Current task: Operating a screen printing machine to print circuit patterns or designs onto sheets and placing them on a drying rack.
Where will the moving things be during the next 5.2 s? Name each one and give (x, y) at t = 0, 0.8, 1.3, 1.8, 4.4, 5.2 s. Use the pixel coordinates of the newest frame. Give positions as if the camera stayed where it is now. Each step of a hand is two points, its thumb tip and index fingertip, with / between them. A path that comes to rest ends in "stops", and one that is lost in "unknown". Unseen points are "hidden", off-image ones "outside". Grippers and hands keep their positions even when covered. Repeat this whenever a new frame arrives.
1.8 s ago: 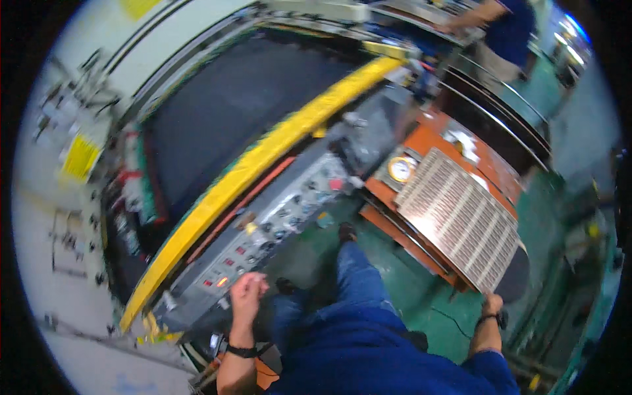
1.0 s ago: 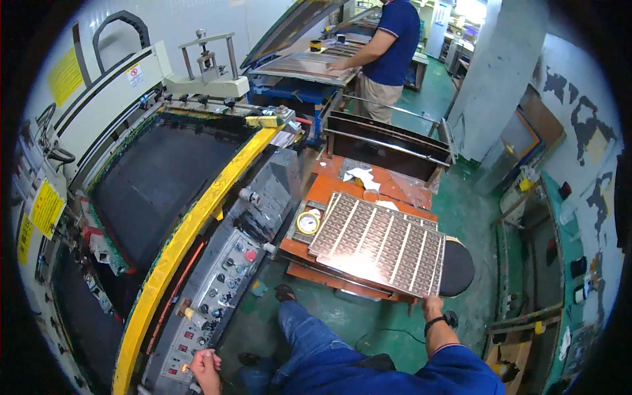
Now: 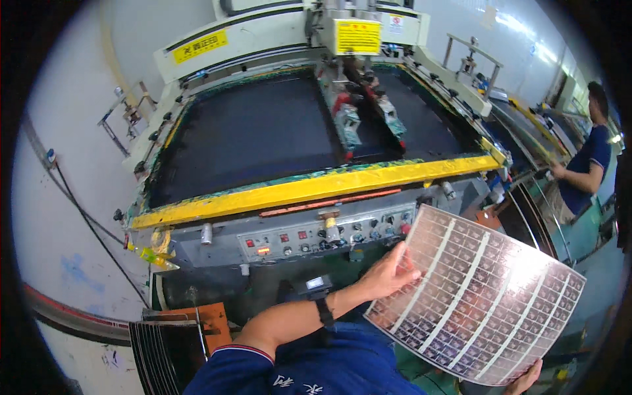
copper circuit-patterned sheet: (476, 298) (312, 227) (301, 244) (304, 242) (475, 165) (390, 140)
glossy black coated sheet: hidden hidden hidden hidden (288, 144) (179, 201)
left hand: (416, 274)/(412, 250) (153, 258)/(167, 254) (175, 255)/(187, 255) (175, 256)/(188, 252) (210, 149)/(213, 150) (115, 259)/(120, 255)
right hand: (538, 361)/(537, 355) (435, 235)/(433, 228) (456, 242)/(454, 236) (453, 241)/(452, 237) (535, 212)/(532, 211) (477, 167)/(470, 163)

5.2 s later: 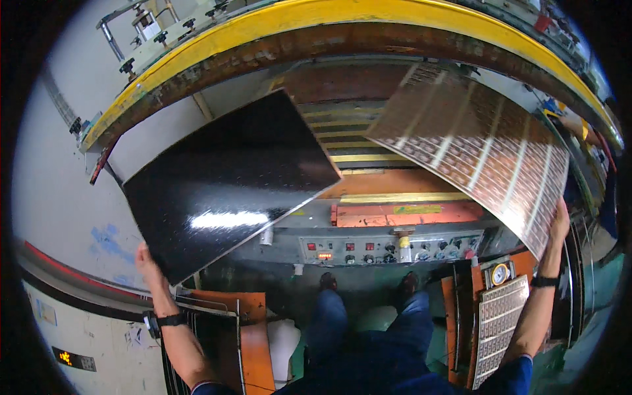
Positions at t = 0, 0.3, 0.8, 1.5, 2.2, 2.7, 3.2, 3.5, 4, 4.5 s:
copper circuit-patterned sheet: (479, 148) (398, 120) (371, 131) (372, 133) (374, 138) (373, 136) (371, 138) (370, 136) (374, 140) (339, 134)
glossy black coated sheet: (229, 183) (189, 211) stops
left hand: (144, 244)/(150, 240) (123, 280)/(130, 280) (118, 286)/(123, 283) stops
right hand: (559, 201)/(553, 194) (494, 133)/(489, 133) (464, 120)/(460, 120) (458, 133)/(459, 131) (463, 124)/(456, 126) (463, 122)/(458, 124) (461, 125)/(459, 128) (461, 123)/(457, 126) (460, 129)/(462, 133) (312, 167)/(303, 159)

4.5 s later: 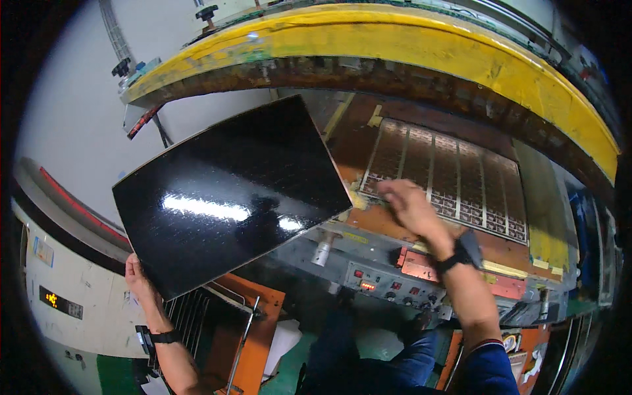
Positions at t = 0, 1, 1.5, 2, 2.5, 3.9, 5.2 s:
glossy black coated sheet: (233, 195) (248, 215) (316, 255) (330, 316) (308, 301) (275, 309) (198, 351)
left hand: (135, 256)/(141, 253) (147, 271)/(154, 262) (165, 286)/(181, 258) (144, 340)/(156, 287) (131, 297)/(124, 269) (157, 307)/(167, 304) outside
right hand: (391, 197)/(384, 185) (443, 190)/(413, 178) (535, 277)/(506, 244) (541, 296)/(507, 274) (532, 332)/(513, 308) (494, 286)/(469, 263) (246, 318)/(220, 302)

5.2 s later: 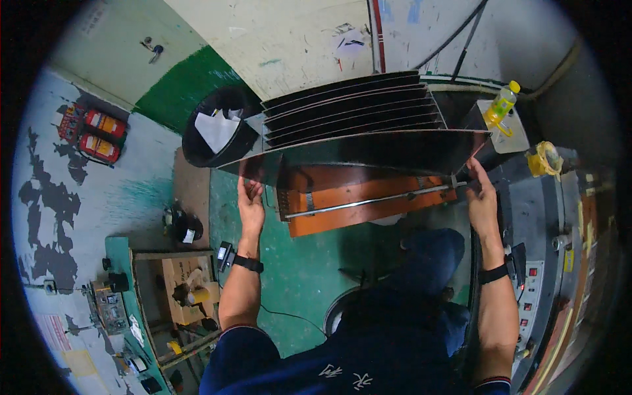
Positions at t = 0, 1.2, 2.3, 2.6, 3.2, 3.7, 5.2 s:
left hand: (257, 194)/(243, 176) (254, 203)/(239, 183) (258, 206)/(248, 183) (246, 208)/(234, 185) (397, 221)/(412, 207) (336, 230)/(341, 220) (358, 234)/(366, 226)
right hand: (468, 196)/(471, 158) (462, 166)/(456, 132) (456, 173)/(453, 143) (467, 180)/(471, 154) (516, 291)/(519, 281) (484, 220)/(489, 201) (454, 177)/(461, 161)

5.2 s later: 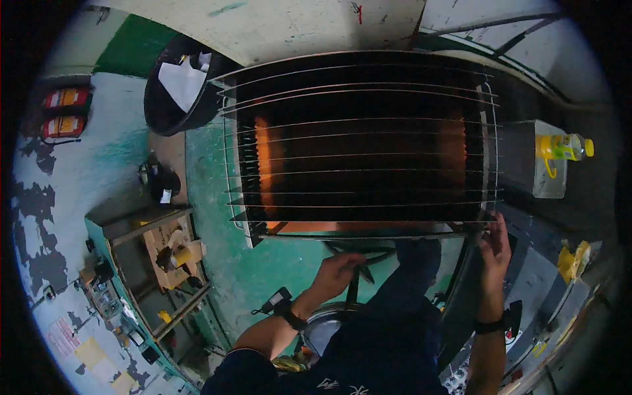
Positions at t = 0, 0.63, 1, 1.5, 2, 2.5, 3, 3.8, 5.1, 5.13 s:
left hand: (351, 266)/(362, 258) (381, 270)/(395, 266) (478, 314)/(489, 317) unknown
right hand: (484, 240)/(499, 214) (500, 309)/(494, 304) outside unknown

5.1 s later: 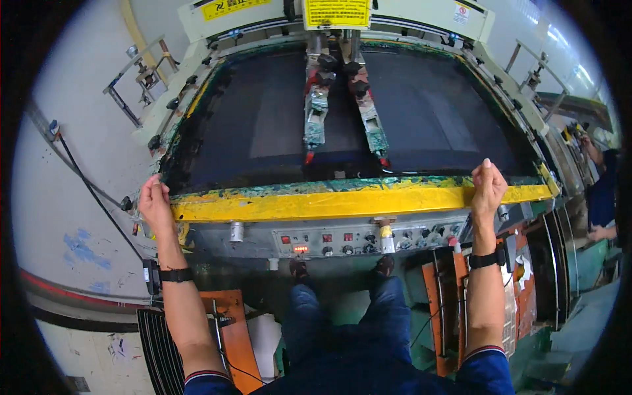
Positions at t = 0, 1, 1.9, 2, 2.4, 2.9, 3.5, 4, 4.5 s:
right hand: (488, 160)/(477, 177) (486, 161)/(476, 176) (483, 161)/(475, 178) (483, 161)/(475, 178) (484, 161)/(475, 178) (483, 162)/(475, 178) (482, 162)/(475, 179) (482, 162)/(474, 179) (458, 187)/(456, 200)

